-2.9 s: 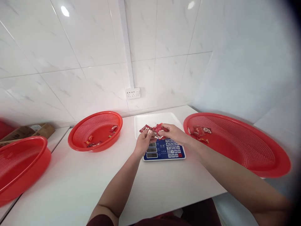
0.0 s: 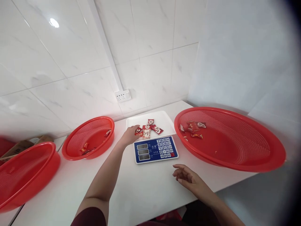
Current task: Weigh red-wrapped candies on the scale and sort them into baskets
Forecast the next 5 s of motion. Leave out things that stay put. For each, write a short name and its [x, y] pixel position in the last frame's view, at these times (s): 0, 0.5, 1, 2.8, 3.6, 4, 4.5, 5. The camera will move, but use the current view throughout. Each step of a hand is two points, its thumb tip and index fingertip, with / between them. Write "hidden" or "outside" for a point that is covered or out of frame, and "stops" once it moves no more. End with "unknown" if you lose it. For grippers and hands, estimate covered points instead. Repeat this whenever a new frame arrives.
dark red candy packet with face: [158, 129] [158, 129] [153, 130] [143, 132] stops
small red and white candy: hidden hidden hidden [199, 129] [141, 151] [141, 157] [137, 162] [137, 162]
left hand: [138, 136]/[140, 126] [146, 124]/[147, 119] [154, 129]/[154, 122] [141, 142]/[146, 140] [148, 151]/[149, 151] [147, 155]/[149, 153] [144, 162]/[145, 161] [144, 160]/[146, 159]
right hand: [177, 178]/[172, 168] [179, 176]/[174, 170] [179, 176]/[175, 170] [197, 134]/[202, 134] [151, 149]/[155, 150] [155, 152]/[158, 154] [156, 159]/[156, 160] [156, 159]/[159, 162]

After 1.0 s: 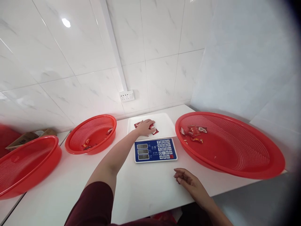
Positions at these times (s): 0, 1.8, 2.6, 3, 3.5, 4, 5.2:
dark red candy packet with face: [154, 131] [145, 131] stops
small red and white candy: hidden [199, 133] [142, 148] [142, 153] [138, 156] [138, 157] [149, 137]
left hand: [155, 130]/[155, 123] [142, 141]/[147, 140] [148, 149]/[149, 149] [147, 153]/[149, 151] [144, 159]/[145, 158] [144, 156]/[146, 157] [127, 138]/[127, 132]
right hand: [176, 176]/[173, 171] [197, 138]/[202, 138] [152, 148]/[155, 149] [155, 150]/[158, 153] [155, 157]/[155, 158] [155, 156]/[159, 160] [150, 136]/[152, 140]

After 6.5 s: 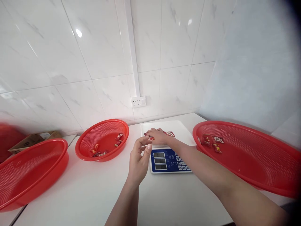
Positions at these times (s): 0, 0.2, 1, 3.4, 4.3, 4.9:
left hand: [150, 144]/[149, 139] [150, 144]/[150, 139] [156, 145]/[155, 140] [69, 160]/[53, 156] [170, 139]/[160, 129] [157, 128]/[153, 120]
right hand: [150, 141]/[145, 138] [158, 141]/[153, 141] [180, 165]/[176, 161] [181, 185]/[176, 183] stops

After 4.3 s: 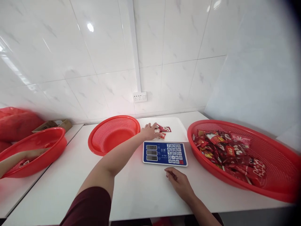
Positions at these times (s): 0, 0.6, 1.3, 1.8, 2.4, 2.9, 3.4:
dark red candy packet with face: [166, 129] [166, 129] [166, 129] [166, 129] [166, 129] [169, 129] [162, 123]
left hand: [163, 134]/[156, 123] [152, 123]/[150, 115] [164, 137]/[163, 126] [162, 128]/[160, 127] [137, 119]/[134, 120] [174, 133]/[170, 126] [163, 124]/[159, 124]

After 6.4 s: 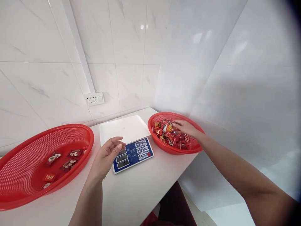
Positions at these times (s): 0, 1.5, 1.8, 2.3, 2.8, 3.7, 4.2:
red packet with black and white print: hidden hidden [169, 129] [130, 142] [125, 142] [120, 139] [124, 126]
left hand: [122, 144]/[123, 139] [126, 147]/[127, 141] [128, 147]/[128, 141] [132, 146]/[130, 137] [125, 143]/[122, 135] [109, 138]/[109, 135] [100, 136]/[100, 133]
right hand: [173, 125]/[170, 124] [172, 131]/[168, 128] [168, 121]/[166, 119] [132, 141]/[129, 135] [127, 147]/[127, 146] [123, 139]/[128, 143] [151, 128]/[149, 127]

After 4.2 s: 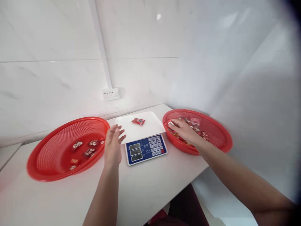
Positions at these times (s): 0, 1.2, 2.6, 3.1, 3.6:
red and yellow candy packet: hidden [191, 124] [143, 128] stops
left hand: [119, 128]/[118, 125] [130, 130]/[129, 128] stops
right hand: [168, 124]/[165, 123] [186, 125]/[187, 122] unknown

